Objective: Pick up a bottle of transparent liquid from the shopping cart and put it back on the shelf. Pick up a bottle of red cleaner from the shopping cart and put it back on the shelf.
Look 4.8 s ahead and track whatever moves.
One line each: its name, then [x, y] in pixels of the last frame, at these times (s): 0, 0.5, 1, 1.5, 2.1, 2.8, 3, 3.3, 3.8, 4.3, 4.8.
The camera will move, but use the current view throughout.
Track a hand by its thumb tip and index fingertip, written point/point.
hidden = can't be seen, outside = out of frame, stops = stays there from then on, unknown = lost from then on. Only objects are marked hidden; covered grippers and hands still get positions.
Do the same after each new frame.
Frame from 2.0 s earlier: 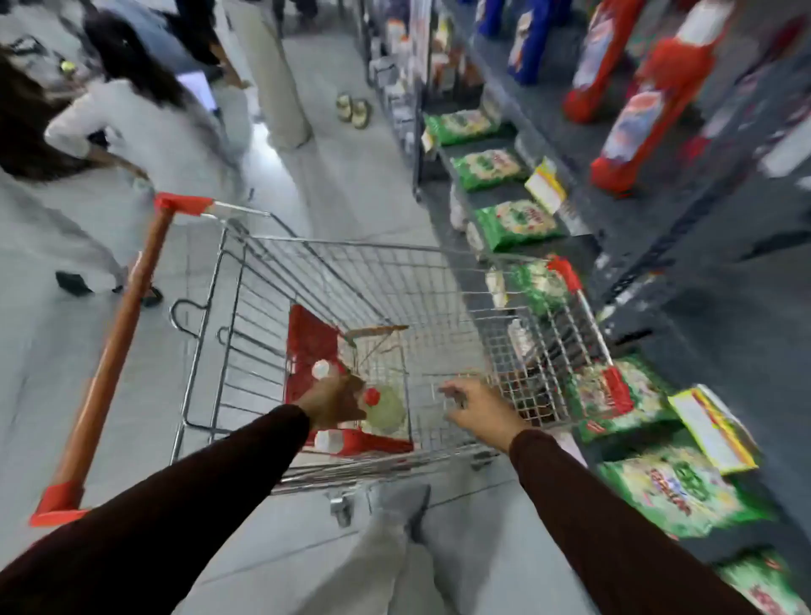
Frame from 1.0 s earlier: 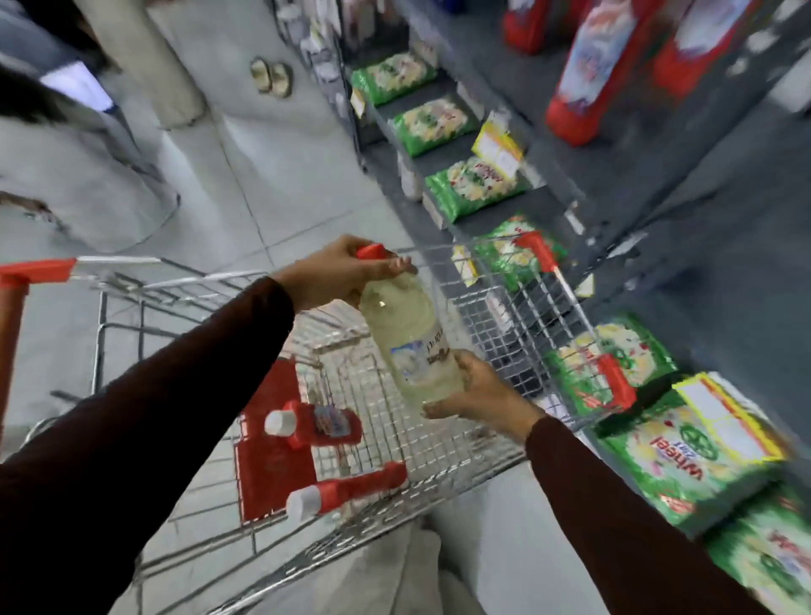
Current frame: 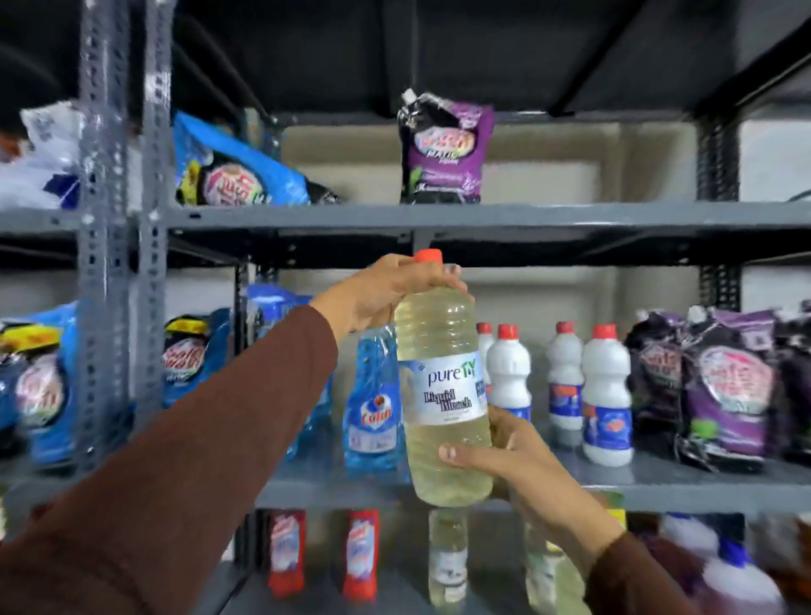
clear liquid bleach bottle with red cap: [441, 383] [467, 375] outside outside [455, 589] [435, 580] stops
red Harpic cleaner bottle: hidden hidden hidden hidden hidden hidden hidden hidden hidden outside [343, 379]
left hand: [461, 283]/[462, 296] [486, 274]/[486, 290] [452, 591]/[474, 562] [455, 586]/[458, 573] [464, 557]/[461, 548] outside outside unknown
right hand: [440, 463]/[437, 424] [460, 446]/[456, 410] outside outside outside outside outside outside outside outside [329, 469]/[325, 436]

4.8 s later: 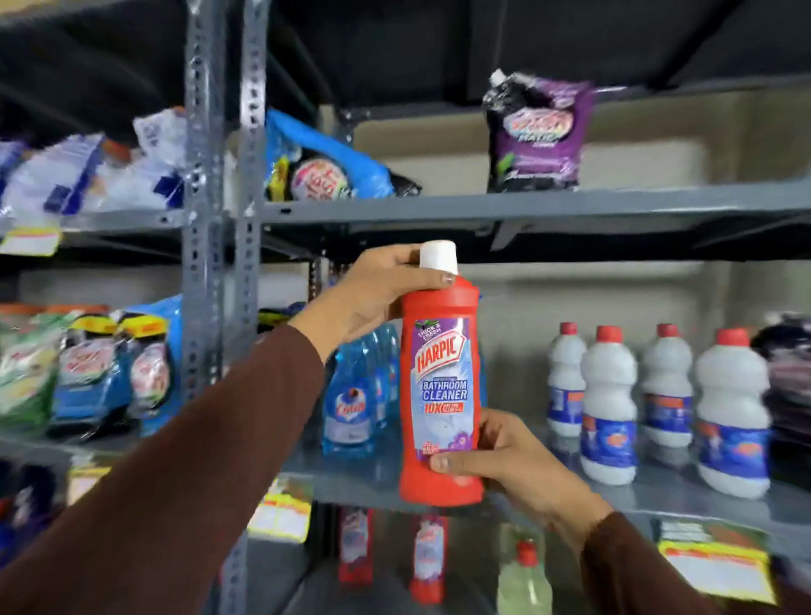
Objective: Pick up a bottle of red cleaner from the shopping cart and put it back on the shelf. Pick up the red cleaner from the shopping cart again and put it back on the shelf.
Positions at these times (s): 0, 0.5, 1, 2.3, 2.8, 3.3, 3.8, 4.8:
red Harpic cleaner bottle: [440, 378] [519, 354] [442, 531] [418, 575] stops
red Harpic cleaner bottle: hidden hidden hidden hidden hidden hidden outside [447, 361]
left hand: [449, 290]/[450, 266] [530, 257]/[528, 244] [451, 475]/[444, 460] outside outside unknown
right hand: [434, 475]/[424, 438] [512, 434]/[501, 398] outside/[430, 591] outside outside unknown

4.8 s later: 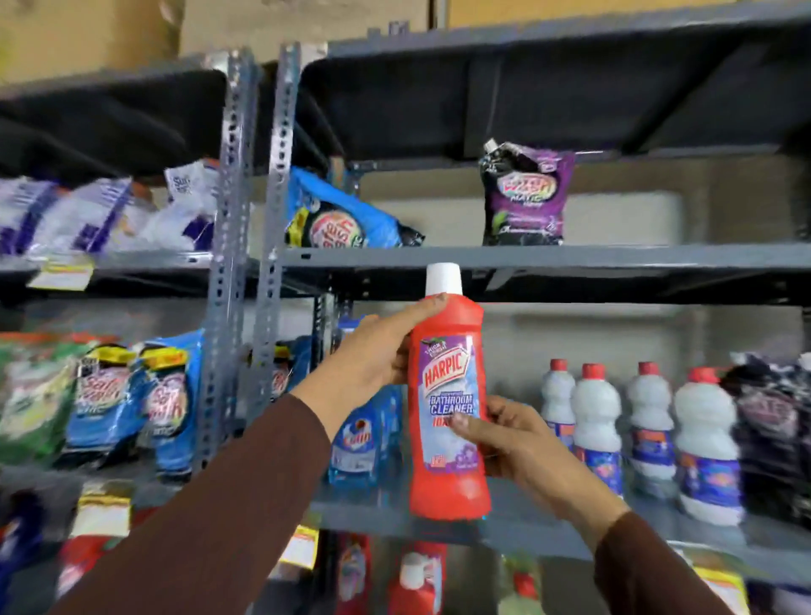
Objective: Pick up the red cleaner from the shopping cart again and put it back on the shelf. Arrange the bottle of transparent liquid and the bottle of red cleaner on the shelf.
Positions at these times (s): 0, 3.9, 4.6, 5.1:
clear liquid bleach bottle with red cap: [522, 599] outside stops
red Harpic cleaner bottle: [412, 588] [412, 588] outside outside
red Harpic cleaner bottle: [447, 397] outside stops
left hand: [448, 305]/[447, 332] outside outside outside
right hand: [451, 423]/[439, 416] outside outside outside

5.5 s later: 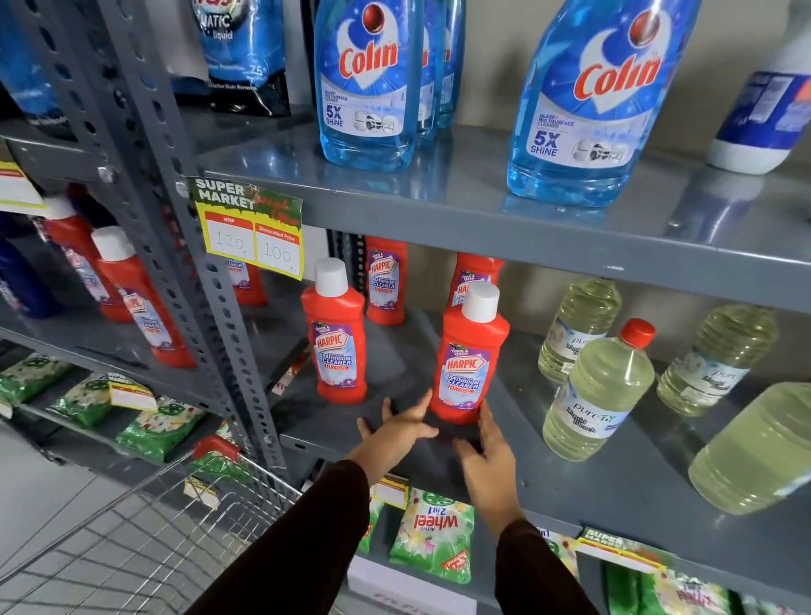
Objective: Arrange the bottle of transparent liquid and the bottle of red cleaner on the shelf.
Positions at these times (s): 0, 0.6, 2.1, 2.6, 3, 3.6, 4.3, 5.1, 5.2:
red Harpic cleaner bottle: [336, 335] [341, 336] [360, 337] stops
clear liquid bleach bottle with red cap: [759, 448] [759, 448] [759, 448] [758, 439] [742, 438] [740, 436] [750, 439] [760, 442] [760, 442]
left hand: [438, 416]/[429, 388] [337, 404]/[328, 372] [546, 507]/[571, 500] [776, 510]/[739, 488] [718, 449]/[699, 458] [700, 437]/[711, 445] [716, 436]/[702, 448] [560, 449]/[552, 411] [565, 449]/[558, 409]
right hand: [460, 445]/[474, 399] [349, 423]/[366, 372] [664, 522]/[659, 499] outside/[760, 452] outside/[761, 482] outside/[763, 494] outside/[773, 499] [602, 456]/[601, 424] [600, 458]/[604, 424]

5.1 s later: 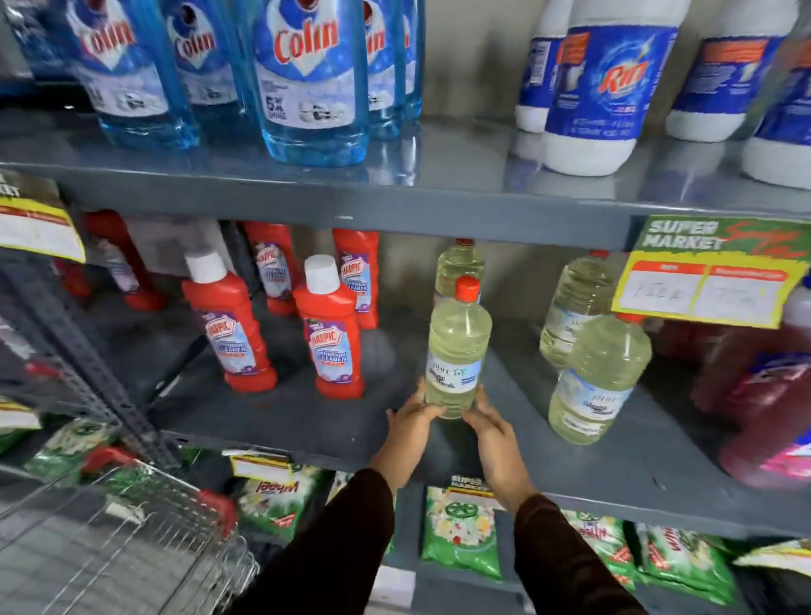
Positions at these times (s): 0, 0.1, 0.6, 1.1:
left hand: [442, 412]/[437, 377] [444, 410]/[439, 374] [319, 420]/[301, 384] [323, 429]/[329, 365]
right hand: [460, 409]/[465, 381] [459, 411]/[465, 380] [378, 435]/[383, 409] [341, 425]/[357, 379]

